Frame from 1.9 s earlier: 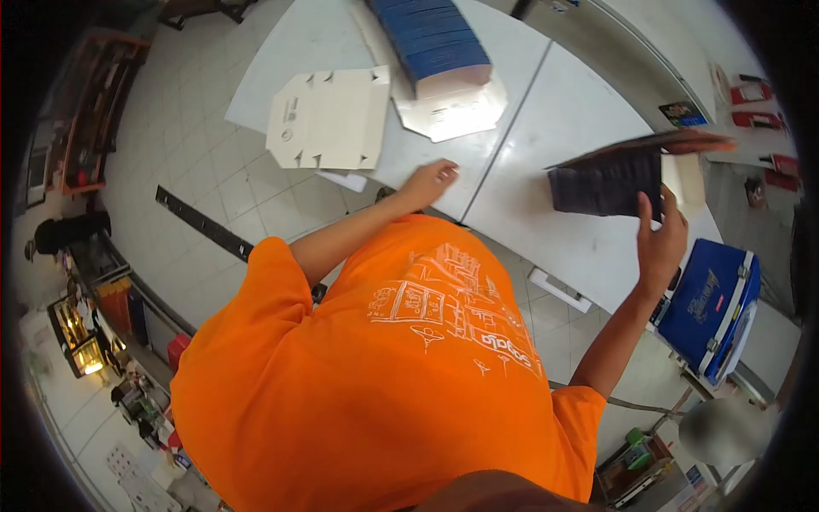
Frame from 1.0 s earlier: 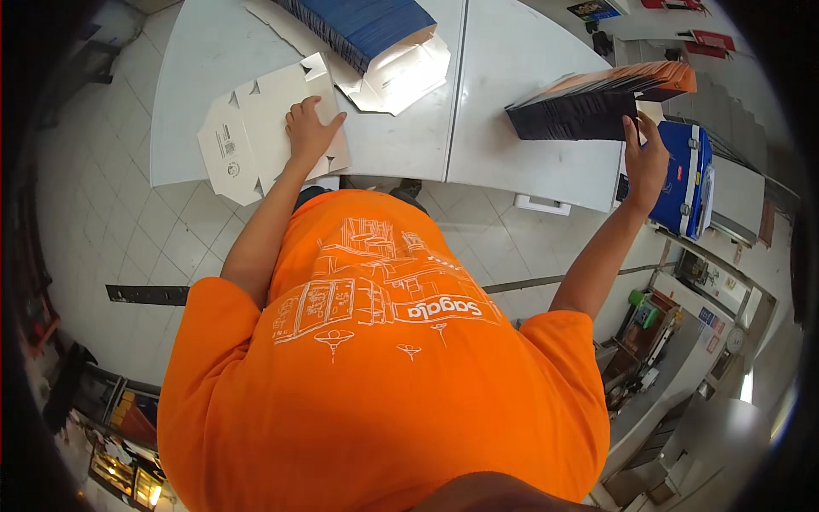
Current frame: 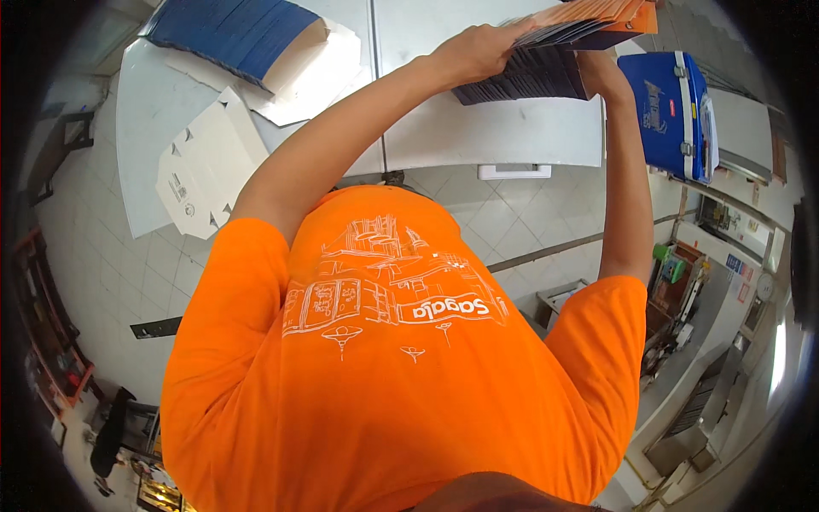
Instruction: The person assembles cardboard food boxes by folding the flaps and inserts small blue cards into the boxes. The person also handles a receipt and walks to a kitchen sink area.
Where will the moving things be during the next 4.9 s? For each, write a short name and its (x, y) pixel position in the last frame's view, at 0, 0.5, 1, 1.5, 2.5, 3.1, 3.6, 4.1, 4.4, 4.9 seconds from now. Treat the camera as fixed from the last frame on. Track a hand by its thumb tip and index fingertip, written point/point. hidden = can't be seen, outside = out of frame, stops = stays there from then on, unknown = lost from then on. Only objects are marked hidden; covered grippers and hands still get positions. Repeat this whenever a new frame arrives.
blue and orange cardboard food box: (211, 164) (211, 164) (214, 166) (215, 165) (215, 160) (163, 182) (107, 208) (119, 201) (179, 158) (285, 179)
left hand: (506, 51)/(533, 22) (506, 49)/(519, 19) (273, 126)/(248, 119) (279, 130)/(252, 119) (272, 109)/(246, 93) (198, 109)/(195, 108) (163, 148)/(164, 127) (202, 128)/(220, 106) (307, 94)/(334, 84) (360, 121)/(378, 108)
right hand: (561, 55)/(558, 26) (562, 49)/(557, 26) (580, 121)/(587, 103) (392, 134)/(387, 119) (351, 146)/(346, 129) (268, 146)/(263, 108) (229, 166)/(209, 178) (244, 124)/(230, 104) (338, 94)/(355, 83) (412, 117)/(388, 70)

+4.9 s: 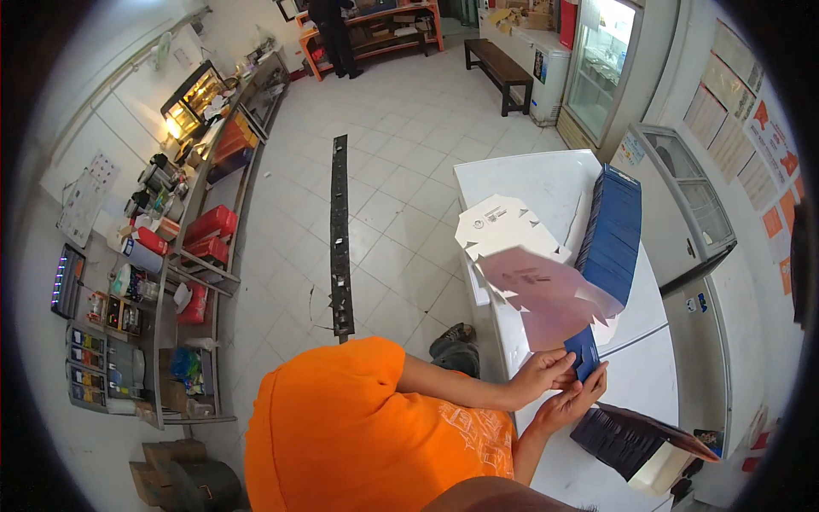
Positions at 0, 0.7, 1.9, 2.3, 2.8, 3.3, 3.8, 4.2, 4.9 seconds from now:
blue and orange cardboard food box: (555, 305) (551, 398) (506, 410) (524, 407) (585, 394) (532, 409) (504, 405) (452, 407) (238, 327)
left hand: (569, 352)/(576, 362) (531, 404)/(536, 405) (500, 426)/(525, 405) (522, 415)/(545, 381) (541, 382)/(561, 334) (505, 400)/(509, 392) (509, 417)/(508, 421) (457, 411)/(457, 414) (242, 319)/(251, 321)
right hand: (584, 382)/(605, 359) (568, 401)/(579, 387) (514, 415)/(518, 409) (492, 425)/(526, 398) (603, 441)/(604, 413) (552, 422)/(550, 423) (525, 414)/(533, 408) (471, 401)/(471, 395) (241, 341)/(232, 308)

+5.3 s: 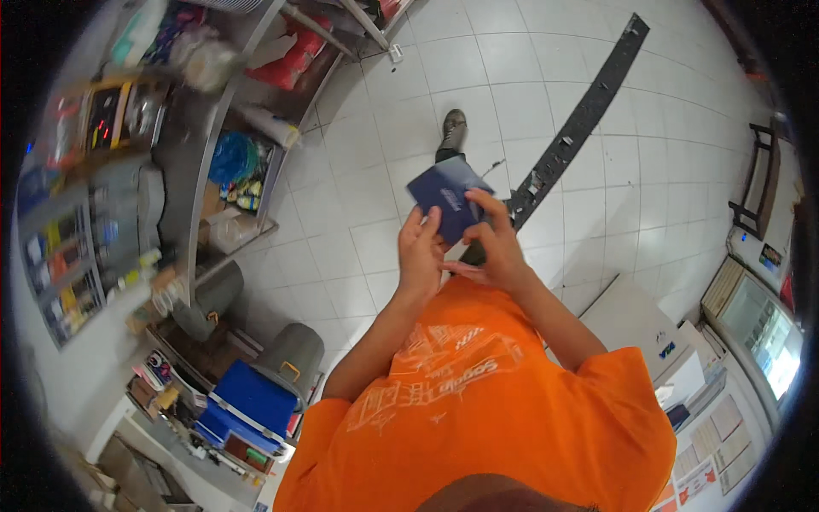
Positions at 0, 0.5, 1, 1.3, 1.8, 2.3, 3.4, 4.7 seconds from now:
blue and orange cardboard food box: (450, 205) (427, 62) (432, 115) (445, 123) (462, 101) (634, 6) hidden hidden
white paper receipt: (395, 54) (395, 54) (395, 54) (392, 61) (412, 53) outside hidden hidden
left hand: (432, 203)/(441, 194) (420, 64)/(433, 72) (418, 75)/(419, 92) (405, 60)/(399, 66) (405, 56)/(398, 59) outside unknown
right hand: (454, 249)/(464, 231) (442, 78)/(440, 58) (445, 120)/(470, 118) (463, 125)/(491, 135) (482, 111)/(489, 130) (654, 18)/(663, 42) unknown

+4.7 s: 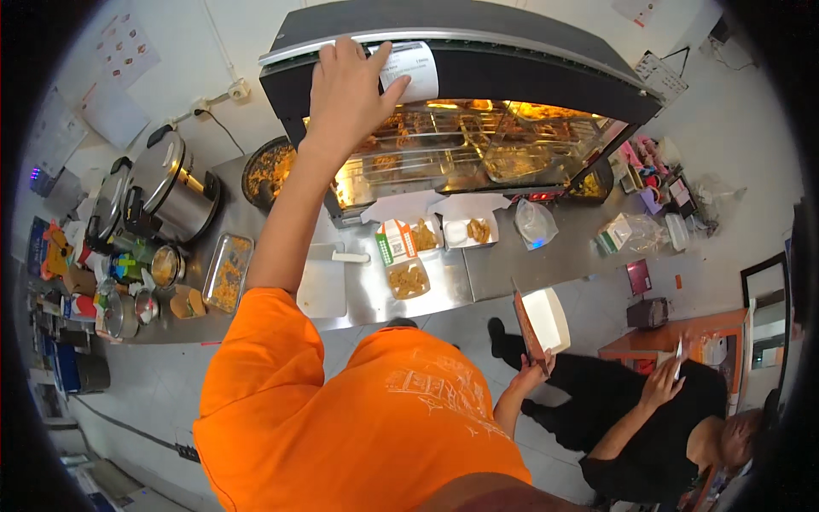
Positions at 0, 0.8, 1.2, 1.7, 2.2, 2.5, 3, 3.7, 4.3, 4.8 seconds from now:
blue and orange cardboard food box: (541, 324) (466, 329) (450, 340) (440, 363) (445, 394) (443, 414) (401, 426) (273, 499) (196, 510) (178, 507)
white paper receipt: (409, 70) (400, 87) (400, 87) (400, 87) (400, 87) (400, 87) (400, 87) hidden hidden hidden
left hand: (400, 75)/(383, 43) (366, 56)/(364, 43) (377, 55)/(376, 44) (393, 56)/(395, 37) (384, 57)/(382, 22) (429, 350)/(434, 338) (417, 408)/(406, 408) (248, 477)/(229, 453) (198, 501)/(192, 491) (201, 508)/(200, 496)
right hand: (550, 348)/(552, 347) (496, 335)/(507, 329) (474, 352)/(486, 347) (464, 380)/(475, 375) (467, 408)/(478, 403) (462, 416)/(484, 406) (412, 413)/(433, 385) (290, 448)/(285, 428) (199, 476)/(191, 467) (179, 499)/(178, 496)

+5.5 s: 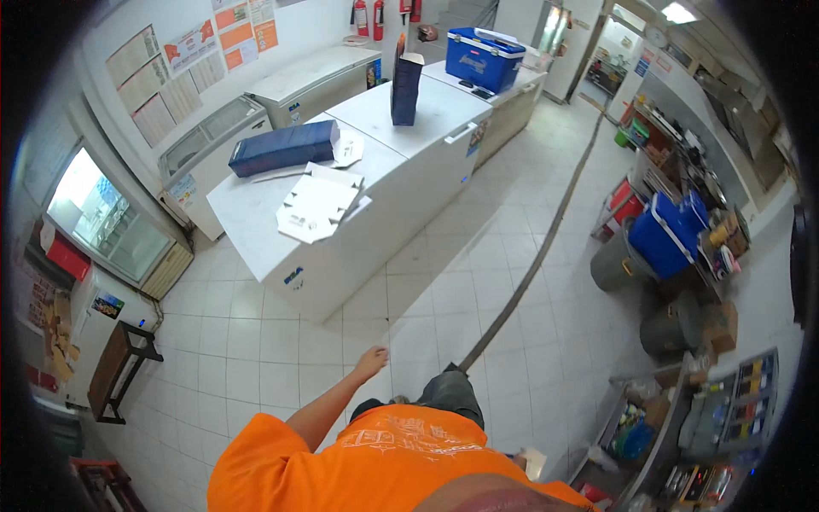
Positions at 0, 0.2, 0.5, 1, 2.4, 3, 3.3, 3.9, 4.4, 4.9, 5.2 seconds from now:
blue and orange cardboard food box: (529, 462) (541, 390) (545, 269) (451, 49) (418, 60) (416, 52) stops
blue and orange cardboard food box: (319, 202) (319, 202) (319, 202) (319, 202) (319, 202) (325, 211) (326, 207) (318, 150) (347, 125) (336, 124) (334, 110)
left hand: (388, 349)/(388, 348) (440, 295)/(438, 290) (437, 247)/(434, 247) (429, 96)/(427, 88) (376, 154)/(369, 153) (329, 185)/(316, 194) (329, 182)/(318, 190) (335, 149)/(333, 146) (334, 158)/(328, 163) (327, 152)/(327, 146) (339, 142)/(334, 138)
right hand: (499, 451)/(508, 450) (506, 426)/(518, 423) (527, 260)/(536, 259) (446, 69)/(446, 62) (422, 67)/(419, 68) (405, 100)/(399, 98) (384, 108)/(379, 108) (367, 131)/(353, 127) (371, 148)/(373, 152) (357, 144)/(343, 145) (344, 134)/(332, 131)

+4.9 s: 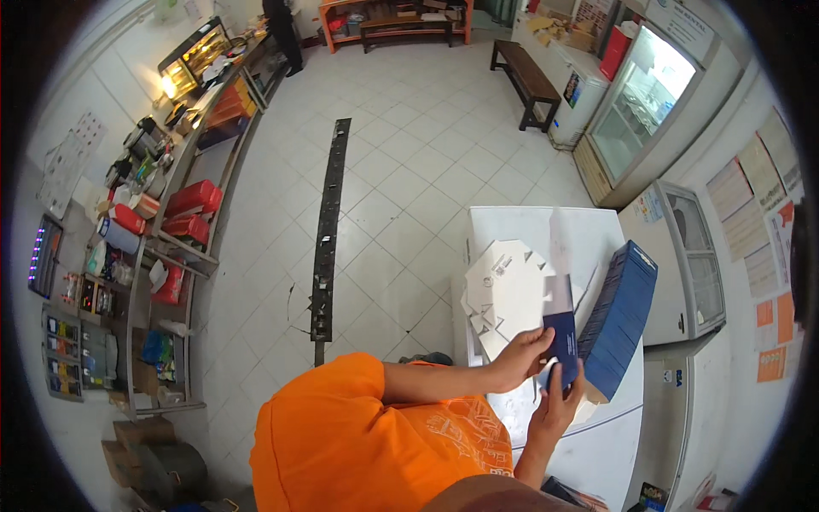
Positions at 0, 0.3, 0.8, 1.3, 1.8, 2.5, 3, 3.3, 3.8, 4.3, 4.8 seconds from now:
blue and orange cardboard food box: (558, 333) (584, 330) (525, 351) (545, 350) (554, 385) (550, 412) (566, 389) (619, 396) (614, 377) (575, 382) (565, 390)
left hand: (551, 327)/(564, 335) (559, 354)/(573, 354) (476, 393)/(481, 393) (486, 397)/(506, 390) (475, 427)/(492, 423) (478, 425)/(495, 421) (502, 412)/(526, 394) (554, 396)/(592, 369) (551, 376)/(559, 384) (522, 382)/(521, 394) (517, 388)/(510, 395)
right hand: (547, 382)/(554, 359) (565, 365)/(579, 351) (501, 383)/(501, 376) (498, 394)/(504, 384) (504, 418)/(509, 414) (517, 406)/(521, 406) (498, 412)/(523, 396) (534, 417)/(576, 416) (551, 434)/(577, 428) (533, 396)/(547, 386) (530, 390)/(537, 382)

